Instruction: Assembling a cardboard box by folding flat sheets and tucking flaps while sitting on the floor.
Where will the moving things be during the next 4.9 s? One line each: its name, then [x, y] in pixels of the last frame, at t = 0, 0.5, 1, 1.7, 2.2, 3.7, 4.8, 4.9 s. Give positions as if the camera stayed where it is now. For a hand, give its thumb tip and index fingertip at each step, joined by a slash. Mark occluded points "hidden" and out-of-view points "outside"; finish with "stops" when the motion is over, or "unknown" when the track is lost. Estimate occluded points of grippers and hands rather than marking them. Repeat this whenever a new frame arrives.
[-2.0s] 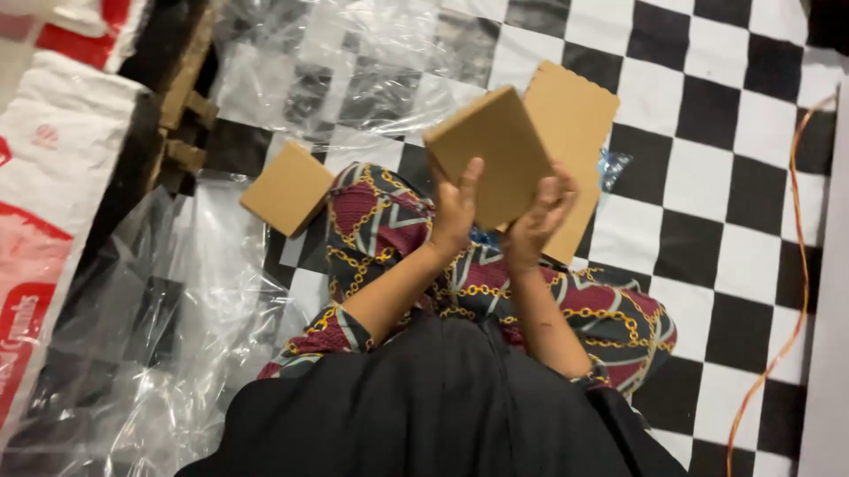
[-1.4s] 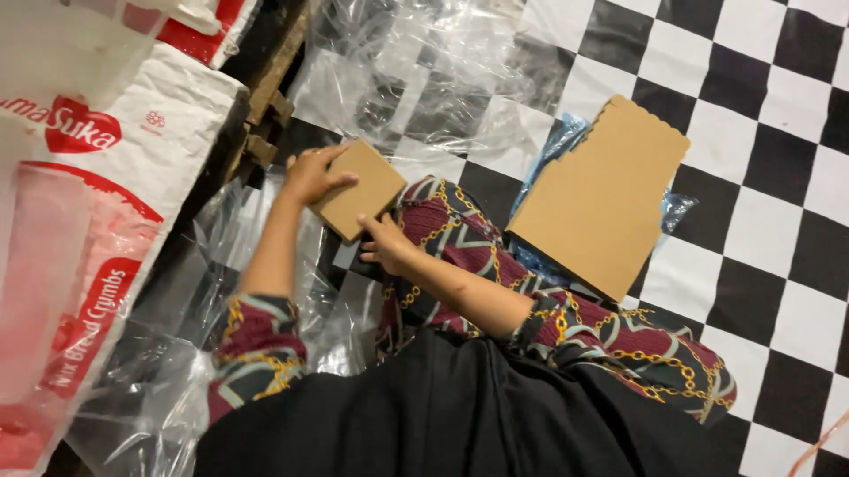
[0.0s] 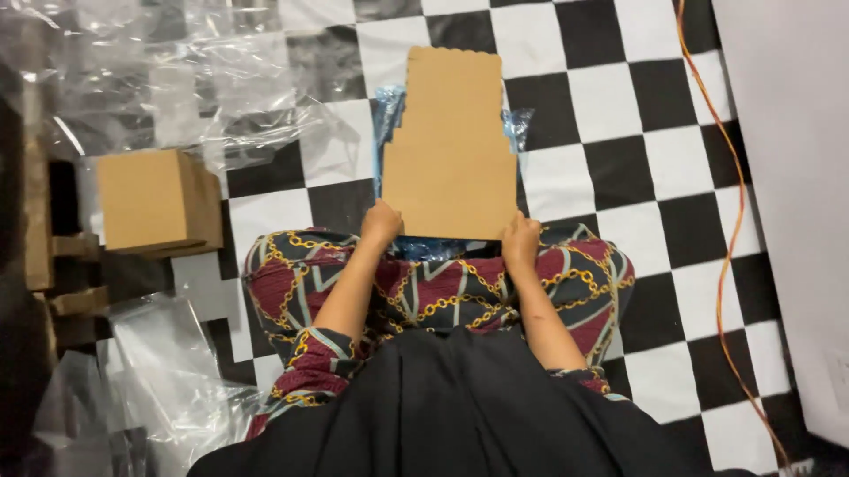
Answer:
scalloped cardboard box blank: [451, 150] [466, 146] [448, 119] [448, 139] [451, 139] [443, 134] stops
left hand: [399, 210]/[379, 202] [401, 201]/[369, 179] [403, 159]/[406, 169] [391, 202]/[367, 182] [412, 208]/[412, 183] [456, 239]/[449, 196] [444, 223]/[439, 192] [448, 220]/[439, 194]
right hand: [510, 227]/[519, 210] [519, 205]/[524, 198] [461, 204]/[452, 211] [500, 217]/[506, 211] [483, 212]/[480, 190] [481, 182]/[507, 177] [491, 201]/[476, 178] [486, 203]/[476, 178]

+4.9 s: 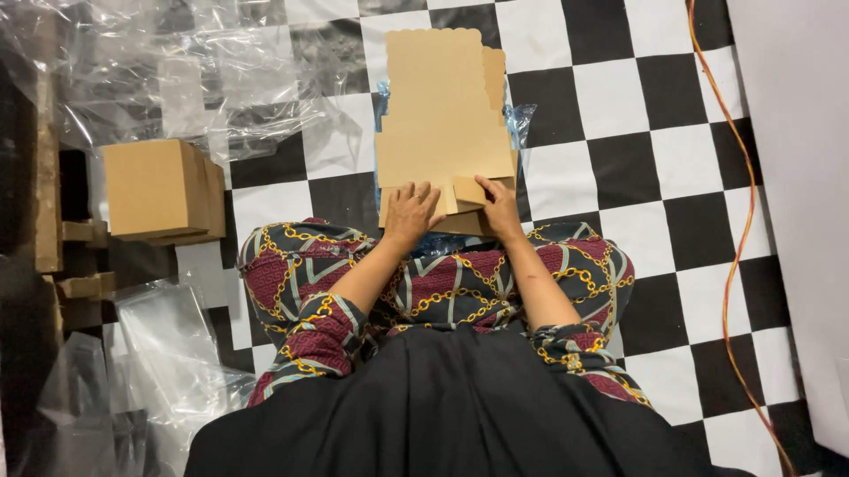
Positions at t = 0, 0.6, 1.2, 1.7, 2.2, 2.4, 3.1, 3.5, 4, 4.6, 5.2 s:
scalloped cardboard box blank: [440, 127] [442, 118] [435, 114] [439, 111] [440, 113] [438, 113] [449, 121] [454, 147] [458, 138] [462, 130] [459, 128]
left hand: [445, 217]/[437, 190] [419, 177]/[410, 158] [473, 201]/[472, 163] [429, 179]/[421, 151] [405, 166]/[403, 149] [458, 185]/[424, 152] [444, 203]/[435, 154] [421, 207]/[442, 188] [438, 168]/[423, 162] [471, 182]/[484, 155] [487, 185]/[489, 148]
right hand: [485, 200]/[475, 175] [469, 175]/[491, 166] [500, 157]/[504, 144] [469, 183]/[466, 155] [468, 178]/[467, 156] [461, 180]/[465, 155] [463, 170]/[475, 149] [476, 193]/[476, 181] [482, 174]/[487, 179] [490, 169]/[517, 160] [498, 170]/[509, 150]

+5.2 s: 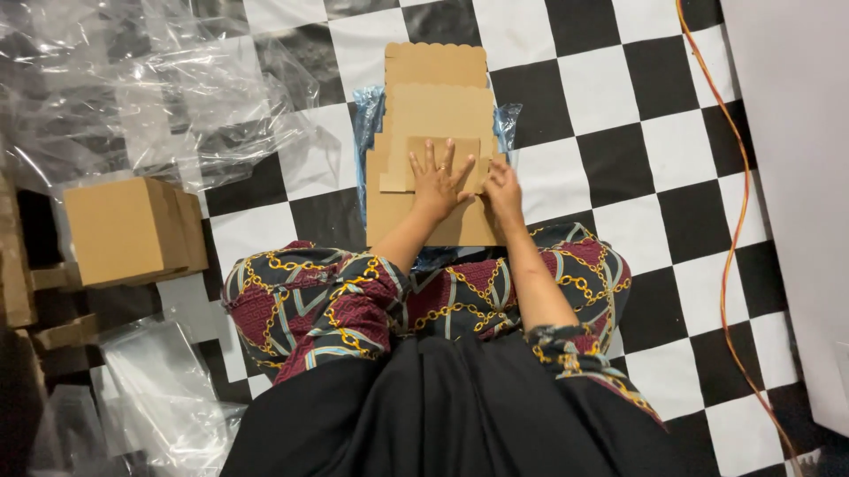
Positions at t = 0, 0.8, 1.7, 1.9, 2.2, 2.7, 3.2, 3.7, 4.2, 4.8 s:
scalloped cardboard box blank: [440, 139] [441, 143] [440, 143] [440, 141] [446, 145] [439, 166] [449, 170] [450, 206] stops
left hand: [474, 197]/[473, 158] [414, 183]/[385, 174] [444, 217]/[419, 167] [451, 214]/[423, 158] [452, 221]/[422, 164] [443, 213]/[442, 189] [453, 222]/[466, 215] [450, 216]/[467, 165] [454, 212]/[475, 155] [417, 197]/[391, 173]
right hand: [484, 181]/[494, 158] [466, 199]/[465, 174] [449, 204]/[449, 172] [450, 204]/[462, 171] [465, 176]/[488, 163] [460, 203]/[473, 201] [488, 177]/[492, 179] [482, 185]/[484, 163] [467, 187]/[457, 178] [471, 187]/[474, 146]

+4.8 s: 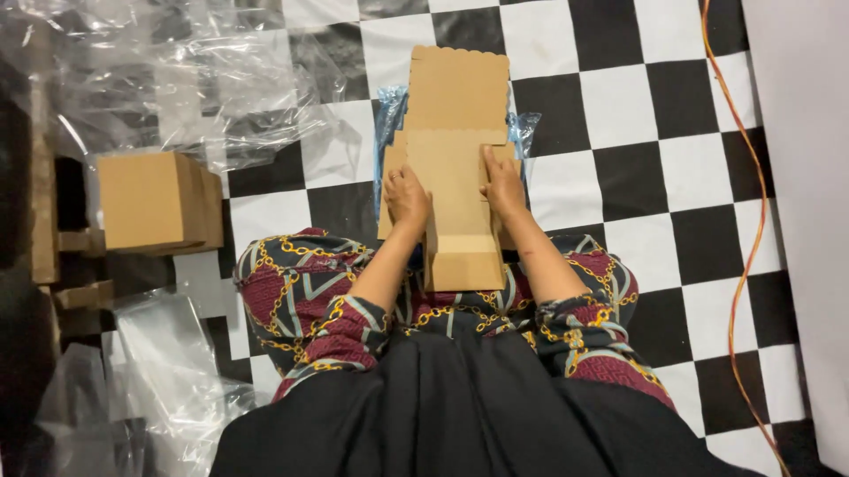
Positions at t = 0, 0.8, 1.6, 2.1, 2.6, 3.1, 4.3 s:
scalloped cardboard box blank: [459, 208] [460, 207] [455, 204] [455, 218] [454, 226] [456, 224] [449, 223]
left hand: [427, 194]/[404, 168] [426, 182]/[426, 153] [425, 175]/[431, 145] [419, 151]/[421, 147] [436, 179]/[441, 161] [422, 169]/[413, 163] [418, 139]/[417, 154]
right hand: [481, 188]/[488, 149] [478, 192]/[486, 151] [479, 173]/[478, 153] [478, 157]/[477, 147] [460, 172]/[460, 155] [482, 162]/[489, 156] [492, 159]/[489, 151]

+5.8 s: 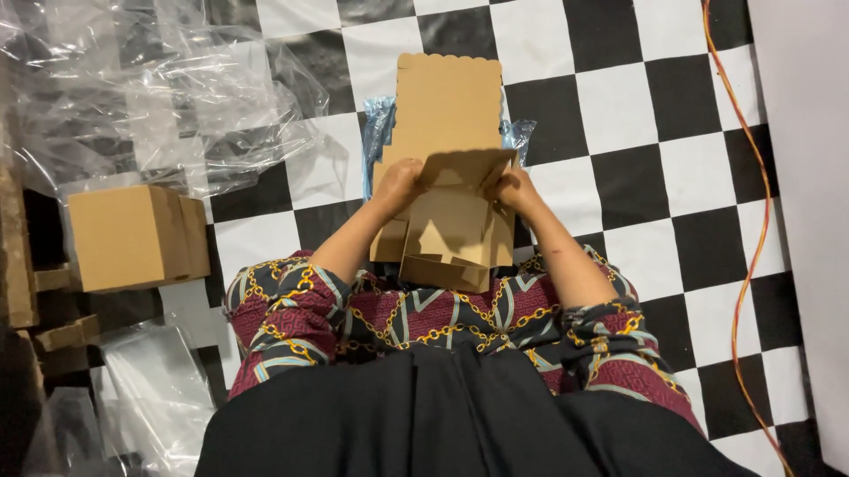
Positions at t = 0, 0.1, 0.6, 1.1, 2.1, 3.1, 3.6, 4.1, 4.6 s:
scalloped cardboard box blank: [451, 217] [451, 220] [451, 220] [448, 231] [443, 234] [427, 163] [426, 162] [431, 173] [431, 179]
left hand: [431, 188]/[424, 184] [429, 184]/[422, 182] [432, 188]/[426, 182] [427, 203]/[427, 188] [410, 199]/[411, 199] [374, 180]/[377, 196] [480, 213]/[481, 193] [497, 206]/[495, 210] [495, 203]/[496, 202]
right hand: [480, 191]/[487, 185] [484, 194]/[481, 191] [489, 192]/[488, 195] [473, 205]/[484, 192] [490, 209]/[480, 201] [499, 211]/[504, 184] [484, 202]/[488, 194] [500, 221]/[510, 211] [496, 201]/[509, 199]

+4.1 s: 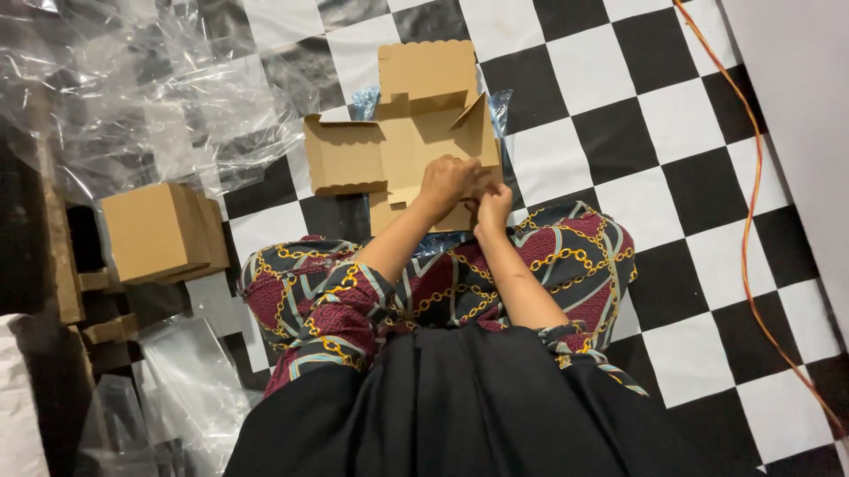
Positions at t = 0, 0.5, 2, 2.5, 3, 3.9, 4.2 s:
scalloped cardboard box blank: [409, 151] [410, 158] [403, 175] [401, 175] [399, 164] [399, 176] [403, 187]
left hand: [472, 172]/[471, 176] [471, 171]/[473, 169] [476, 172]/[477, 165] [462, 163]/[451, 175] [419, 202]/[416, 198] [436, 198]/[440, 194] [432, 208]/[438, 187]
right hand: [481, 190]/[491, 180] [476, 173]/[489, 170] [484, 175]/[487, 166] [478, 175]/[482, 170] [461, 179]/[461, 179] [446, 191]/[450, 191] [456, 201]/[467, 177]

